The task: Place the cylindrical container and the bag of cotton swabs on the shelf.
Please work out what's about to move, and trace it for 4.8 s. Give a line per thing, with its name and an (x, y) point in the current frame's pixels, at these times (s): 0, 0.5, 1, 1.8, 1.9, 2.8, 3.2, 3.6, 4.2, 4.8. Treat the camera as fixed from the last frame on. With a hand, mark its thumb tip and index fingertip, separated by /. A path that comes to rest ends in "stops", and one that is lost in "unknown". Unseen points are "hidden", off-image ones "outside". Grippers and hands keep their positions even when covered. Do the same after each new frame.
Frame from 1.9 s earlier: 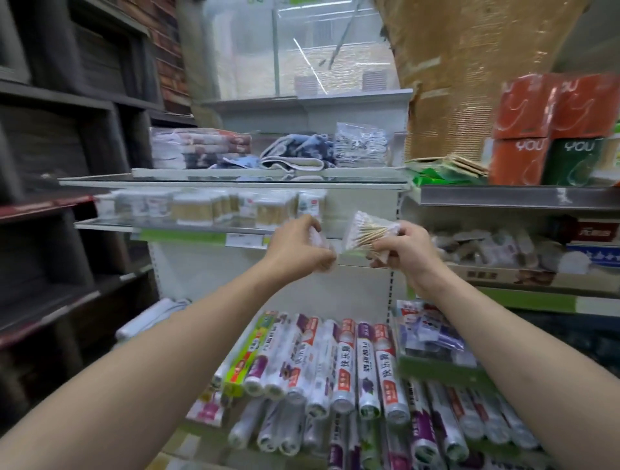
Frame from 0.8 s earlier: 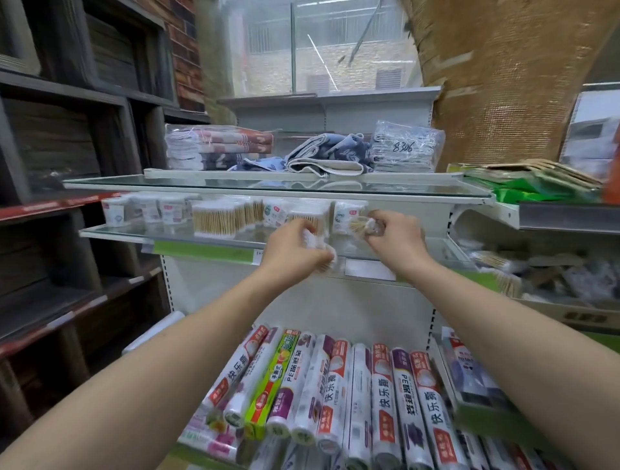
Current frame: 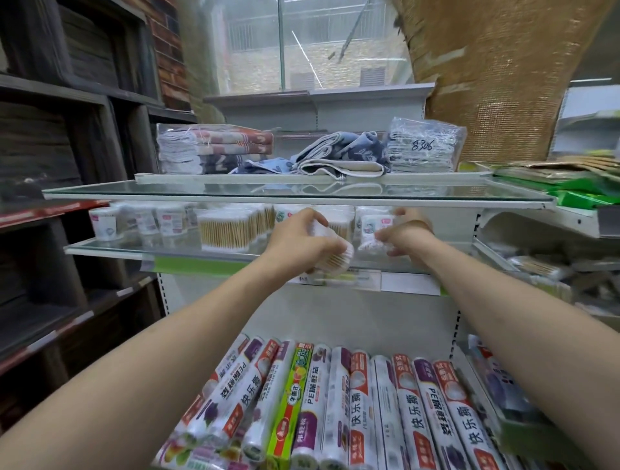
cylindrical cotton swab container: (333, 251) (321, 249) (277, 261) (108, 230) (102, 226) (71, 227) (79, 229) (101, 228) (127, 227) (123, 226)
left hand: (345, 244)/(330, 226) (331, 242)/(317, 224) (288, 257)/(277, 237) (101, 232)/(100, 215) (101, 230)/(95, 211) (78, 220)/(73, 210) (76, 230)/(70, 208) (87, 236)/(98, 215) (78, 223)/(81, 207) (98, 218)/(96, 206)
right hand: (375, 236)/(389, 218) (372, 234)/(384, 234) (377, 220)/(394, 219) (143, 226)/(147, 228) (144, 221)/(147, 224) (124, 223)/(127, 223) (114, 223)/(114, 223) (71, 224)/(112, 207) (115, 226)/(139, 204) (115, 227)/(128, 212)

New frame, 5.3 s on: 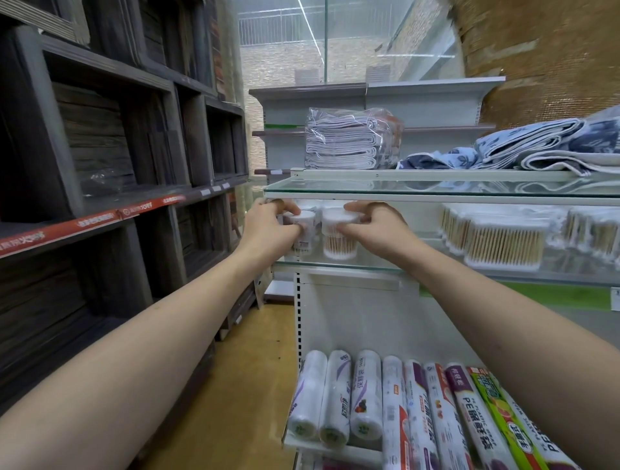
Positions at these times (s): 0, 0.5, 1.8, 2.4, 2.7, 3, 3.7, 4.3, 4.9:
cylindrical cotton swab container: (339, 233) (337, 230) (334, 231) (336, 229) (332, 229) (331, 229) (337, 232) (336, 229) (370, 231)
left hand: (297, 223)/(301, 211) (286, 226)/(298, 208) (300, 220)/(299, 208) (299, 224)/(300, 208) (299, 224)/(291, 202) (293, 234)/(278, 211) (308, 256)/(284, 227) (305, 234)/(285, 210) (307, 233)/(288, 215)
right hand: (336, 227)/(342, 208) (335, 226)/(348, 212) (331, 228)/(340, 210) (328, 227)/(339, 208) (322, 231)/(336, 206) (325, 241)/(354, 208) (357, 261)/(366, 246) (321, 238)/(358, 219) (362, 241)/(388, 228)

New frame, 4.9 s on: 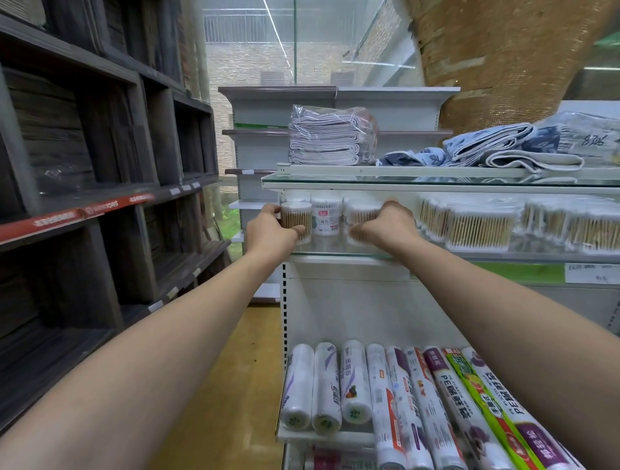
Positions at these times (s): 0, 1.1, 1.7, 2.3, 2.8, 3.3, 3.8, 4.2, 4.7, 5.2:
left hand: (301, 224)/(281, 207) (313, 228)/(281, 213) (406, 241)/(365, 219) outside outside outside outside outside outside outside
right hand: (355, 230)/(377, 218) (363, 240)/(392, 218) (455, 254)/(471, 225) outside outside outside outside outside outside outside

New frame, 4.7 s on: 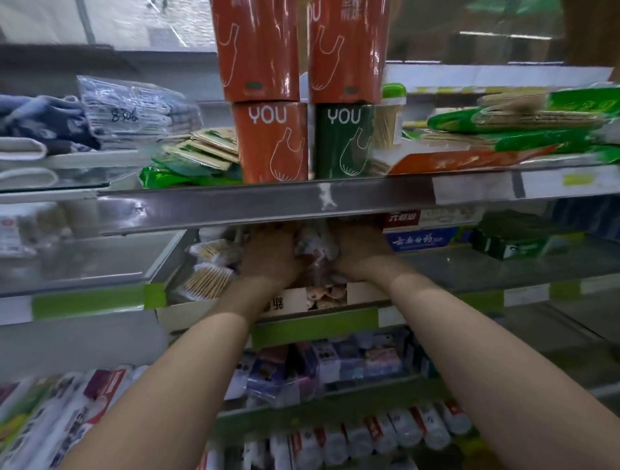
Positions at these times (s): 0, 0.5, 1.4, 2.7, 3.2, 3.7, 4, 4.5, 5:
clear bag of cotton swabs: (312, 240) (314, 240) (206, 270) outside outside outside outside outside outside
clear bag of cotton swabs: hidden (346, 236) (240, 286) outside outside outside outside outside hidden
left hand: (315, 257)/(299, 233) (305, 260)/(302, 238) (203, 293)/(199, 261) outside outside outside outside outside outside
right hand: (324, 266)/(327, 251) (343, 265)/(331, 235) (274, 289)/(263, 257) outside outside/(25, 220) outside outside outside outside

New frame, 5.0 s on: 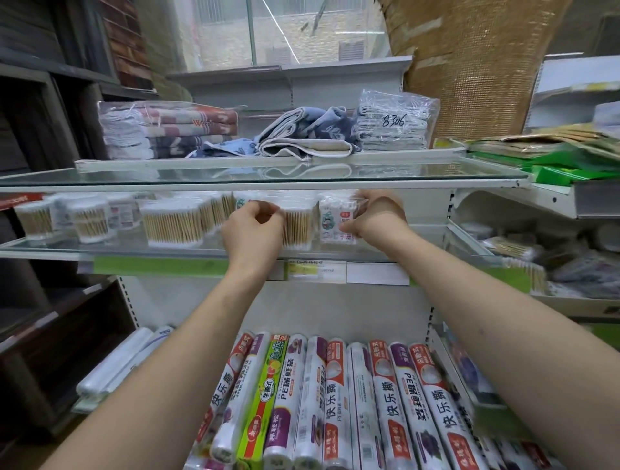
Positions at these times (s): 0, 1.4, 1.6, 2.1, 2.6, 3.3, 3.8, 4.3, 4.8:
clear bag of cotton swabs: hidden hidden hidden hidden (582, 256) (597, 256) (530, 246) (463, 236) (385, 212)
clear bag of cotton swabs: hidden hidden hidden hidden hidden (560, 243) (459, 247) (364, 236) (322, 232)
left hand: (277, 209)/(281, 209) (340, 240)/(342, 239) (382, 252)/(383, 247) (531, 250)/(522, 233) (553, 259)/(541, 253) (543, 250)/(531, 255) (451, 256)/(441, 214) (349, 247)/(352, 224) (317, 233)/(306, 221)
right hand: (337, 226)/(347, 203) (394, 260)/(406, 235) (436, 268)/(445, 244) (579, 265)/(573, 253) (608, 261)/(595, 233) (594, 248)/(597, 247) (532, 244)/(529, 254) (455, 236)/(458, 239) (381, 233)/(396, 233)

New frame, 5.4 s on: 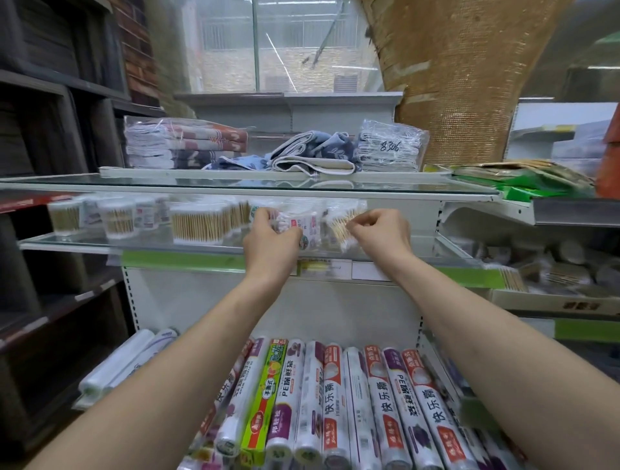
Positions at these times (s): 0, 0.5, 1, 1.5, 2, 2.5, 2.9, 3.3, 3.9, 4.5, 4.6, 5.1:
clear bag of cotton swabs: (299, 230) (315, 229) (374, 247) (392, 242) (399, 223) (387, 222) (371, 216) stops
left hand: (298, 229)/(288, 217) (310, 223)/(300, 217) (372, 223)/(360, 232) (351, 209)/(352, 232) (347, 211)/(346, 220) (343, 208)/(344, 215) (339, 214)/(343, 216) (333, 214)/(337, 215) (351, 224)/(354, 223) (467, 267)/(470, 261) (491, 270)/(490, 259) (535, 279)/(533, 262)
right hand: (348, 225)/(351, 224) (353, 221)/(370, 218) (364, 260)/(370, 231) (393, 247)/(397, 236) (399, 223)/(413, 218) (377, 228)/(386, 224) (370, 226)/(379, 219) (373, 223)/(381, 219) (379, 223)/(380, 221) (486, 262)/(488, 249) (522, 268)/(523, 256) (564, 289)/(546, 277)

